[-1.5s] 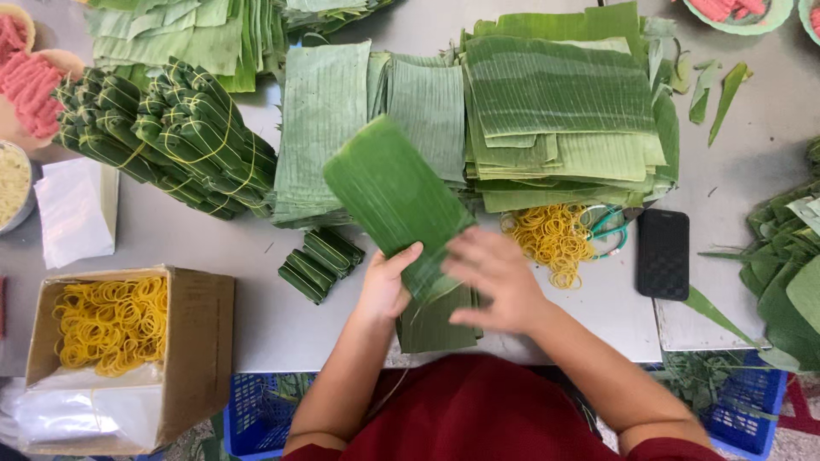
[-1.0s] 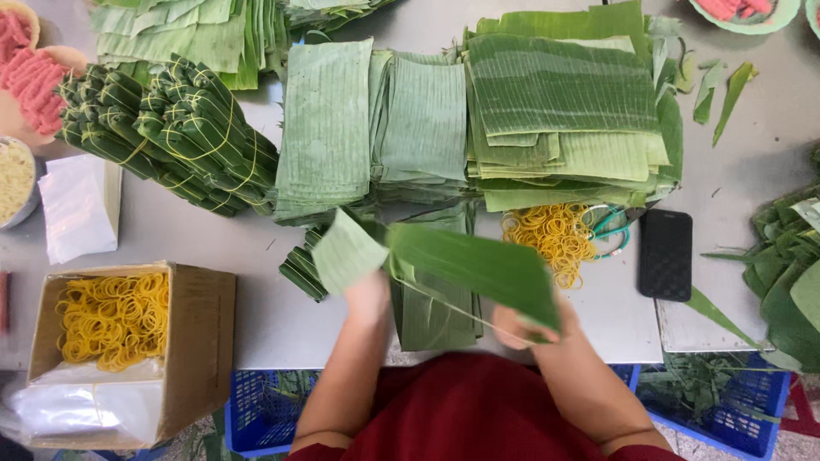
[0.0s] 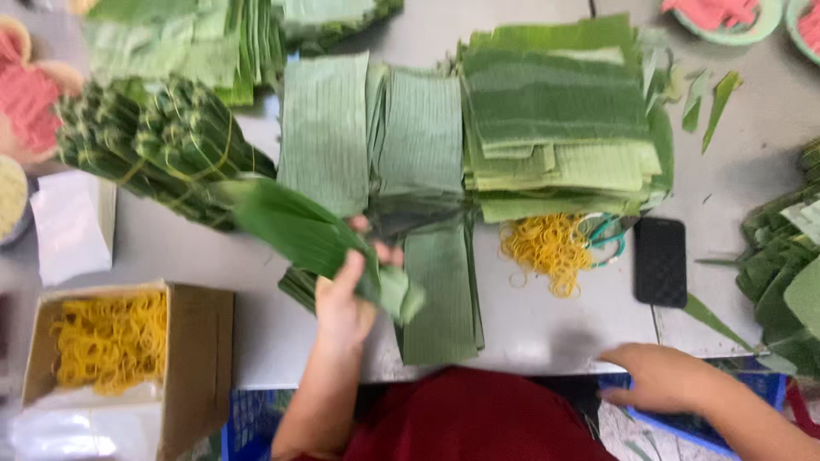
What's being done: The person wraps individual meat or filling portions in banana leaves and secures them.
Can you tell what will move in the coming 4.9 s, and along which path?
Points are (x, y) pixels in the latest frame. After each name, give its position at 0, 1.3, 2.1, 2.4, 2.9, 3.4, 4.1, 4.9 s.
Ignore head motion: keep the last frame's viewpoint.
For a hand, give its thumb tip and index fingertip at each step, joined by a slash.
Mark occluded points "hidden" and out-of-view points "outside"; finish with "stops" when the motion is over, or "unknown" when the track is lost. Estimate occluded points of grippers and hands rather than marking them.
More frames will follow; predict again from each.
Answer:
dark green banana leaf piece: (307, 234) hidden hidden (323, 241) (293, 225) (334, 229) (352, 223) (367, 229)
large banana leaf wrapper: (555, 99) (430, 254) (406, 257) (435, 249) (379, 213) (428, 213) (496, 245) (511, 227)
left hand: (354, 253)/(362, 226) (418, 285)/(421, 272) (415, 297)/(415, 277) (371, 286)/(373, 254) (354, 257)/(355, 246) (400, 262)/(404, 242) (409, 276)/(414, 254) (328, 267)/(351, 257)
right hand: (586, 364)/(579, 345) (521, 232)/(503, 220) (456, 269)/(446, 268) (496, 271)/(492, 258) (620, 239)/(623, 212) (455, 297)/(463, 286) (503, 263)/(487, 251) (545, 251)/(539, 227)

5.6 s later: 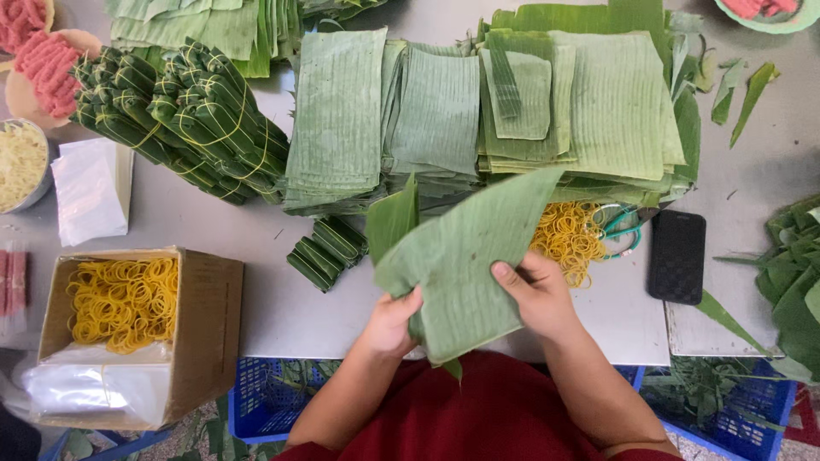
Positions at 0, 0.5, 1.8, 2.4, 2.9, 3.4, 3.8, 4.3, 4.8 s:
dark green banana leaf piece: (392, 220) hidden (452, 274) (513, 337) (508, 353) (458, 310) (437, 258) (445, 250) (446, 255)
large banana leaf wrapper: (468, 262) (447, 269) (453, 270) stops
bunch of plastic-wrapped pink meat sticks: (13, 282) (13, 282) (13, 282) (13, 282) (30, 302) (56, 330) (382, 265) (397, 276) (384, 266)
plastic-wrapped pink meat stick: hidden hidden hidden hidden hidden hidden hidden (378, 256) (431, 276)
left hand: (412, 305)/(430, 282) (321, 267)/(329, 229) (324, 275)/(328, 258) (58, 251)/(37, 240) unknown
right hand: (505, 261)/(500, 249) (461, 287)/(480, 246) (466, 300)/(460, 283) (518, 396)/(501, 369) (515, 415)/(496, 387) (458, 365)/(442, 339) (434, 313)/(422, 287) (429, 293)/(428, 270) (462, 284)/(459, 281)

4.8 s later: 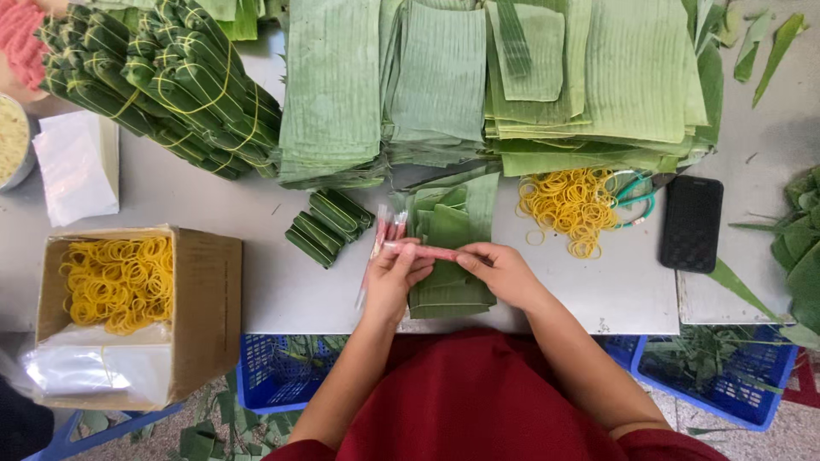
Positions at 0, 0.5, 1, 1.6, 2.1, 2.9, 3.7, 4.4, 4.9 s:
dark green banana leaf piece: (445, 230) (445, 234) (449, 227) (444, 219) (460, 256) hidden hidden hidden hidden
large banana leaf wrapper: (454, 246) (454, 246) (454, 246) (454, 246) (453, 240) (457, 225) (471, 258) (482, 279) (488, 293)
plastic-wrapped pink meat stick: (429, 252) (442, 266) hidden hidden hidden hidden hidden hidden hidden
left hand: (409, 247)/(417, 242) (421, 264)/(411, 271) (447, 257)/(446, 247) (442, 279)/(441, 267) (451, 273)/(452, 259) (451, 249)/(452, 231) (472, 268)/(476, 237) (469, 321)/(468, 241) (457, 289)/(490, 266)
right hand: (462, 260)/(459, 257) (465, 262)/(478, 266) (460, 264)/(457, 251) (450, 247)/(445, 228) (464, 272)/(460, 257) (462, 246)/(462, 225) (481, 248)/(468, 214) (479, 314)/(475, 256) (467, 294)/(467, 278)

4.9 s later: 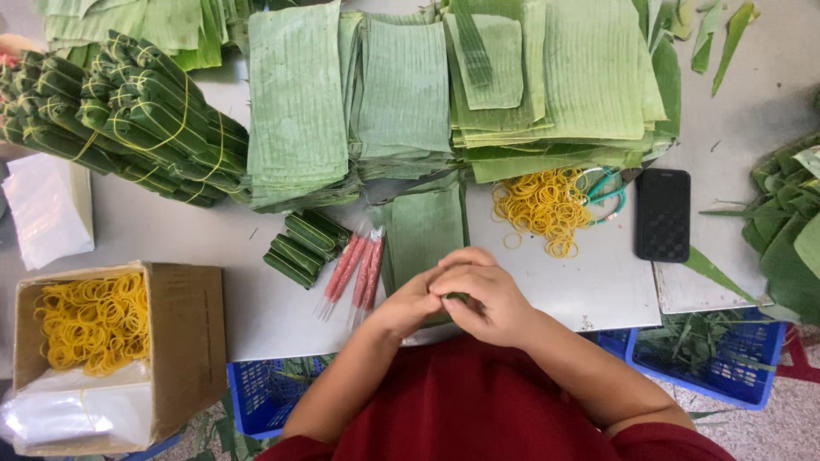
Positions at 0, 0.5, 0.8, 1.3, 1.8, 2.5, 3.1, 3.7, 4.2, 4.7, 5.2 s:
large banana leaf wrapper: (456, 298) (465, 296) (478, 306) (452, 286) (431, 280) (426, 254) (429, 254) (446, 273) (368, 231) (435, 268) (433, 314)
yellow rubber band: (511, 241) (511, 241) (499, 245) (477, 253) (453, 262) (430, 265) (435, 266) (422, 266) (411, 265) (434, 268) (429, 315)
left hand: (433, 296)/(467, 271) (457, 326)/(456, 256) (473, 333)/(475, 260) (467, 320)/(443, 247) (416, 316)/(441, 246) (415, 276)/(425, 231) (423, 280)/(426, 232) (458, 307)/(430, 232) (391, 249)/(388, 215) (458, 301)/(416, 228) (426, 354)/(433, 262)
right hand: (442, 301)/(440, 286) (471, 264)/(456, 261) (486, 266)/(476, 265) (506, 248)/(508, 243) (473, 255)/(466, 264) (445, 275)/(446, 268) (447, 267)/(453, 259) (475, 275)/(464, 282) (467, 316)/(457, 316) (458, 294)/(433, 269) (457, 271)/(443, 276)

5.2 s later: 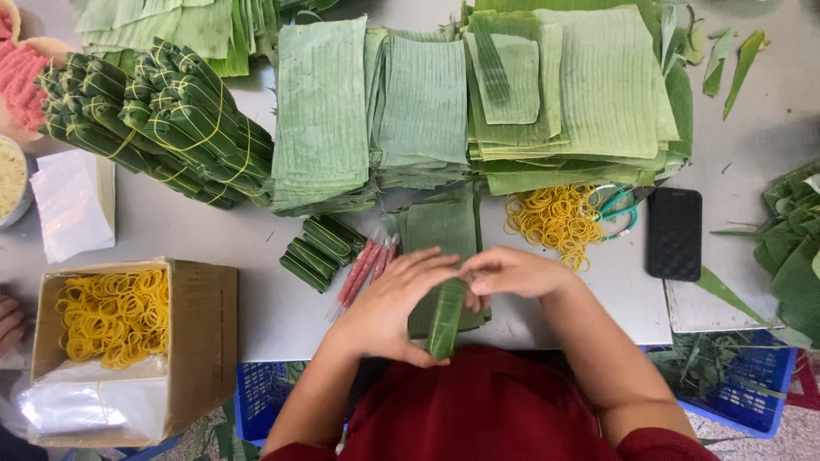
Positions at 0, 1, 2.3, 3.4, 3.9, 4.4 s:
large banana leaf wrapper: (446, 318) (302, 254) stops
bunch of small banana leaf strips: (506, 77) (511, 92) (415, 214) (367, 222) (373, 211) (321, 190)
left hand: (438, 356)/(450, 265) (419, 240)/(424, 218) (413, 220)/(430, 211) (398, 247)/(407, 233) (407, 238)/(416, 233) (341, 211)/(351, 201)
right hand: (471, 277)/(456, 281) (535, 110)/(535, 105) (612, 311)/(594, 319) (633, 247)/(672, 230) (459, 298)/(482, 299) (534, 297)/(543, 283)

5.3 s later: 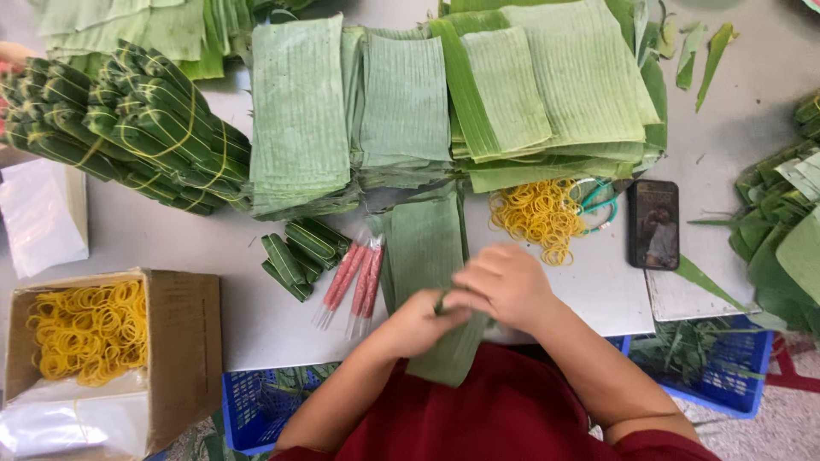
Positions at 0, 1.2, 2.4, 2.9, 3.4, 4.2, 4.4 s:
bunch of small banana leaf strips: (451, 339) (429, 245) (432, 248) (433, 241) (424, 254) (423, 258) (424, 264)
left hand: (465, 313)/(478, 305) (418, 277)/(407, 259) (424, 282)/(424, 271) (424, 262)/(421, 248) (426, 326)/(422, 306) (418, 292)/(417, 275) (422, 275)/(418, 260)
right hand: (446, 321)/(457, 293) (436, 286)/(427, 270) (440, 281)/(436, 265) (436, 261)/(436, 243) (437, 271)/(433, 255) (433, 293)/(429, 269) (432, 277)/(430, 257)

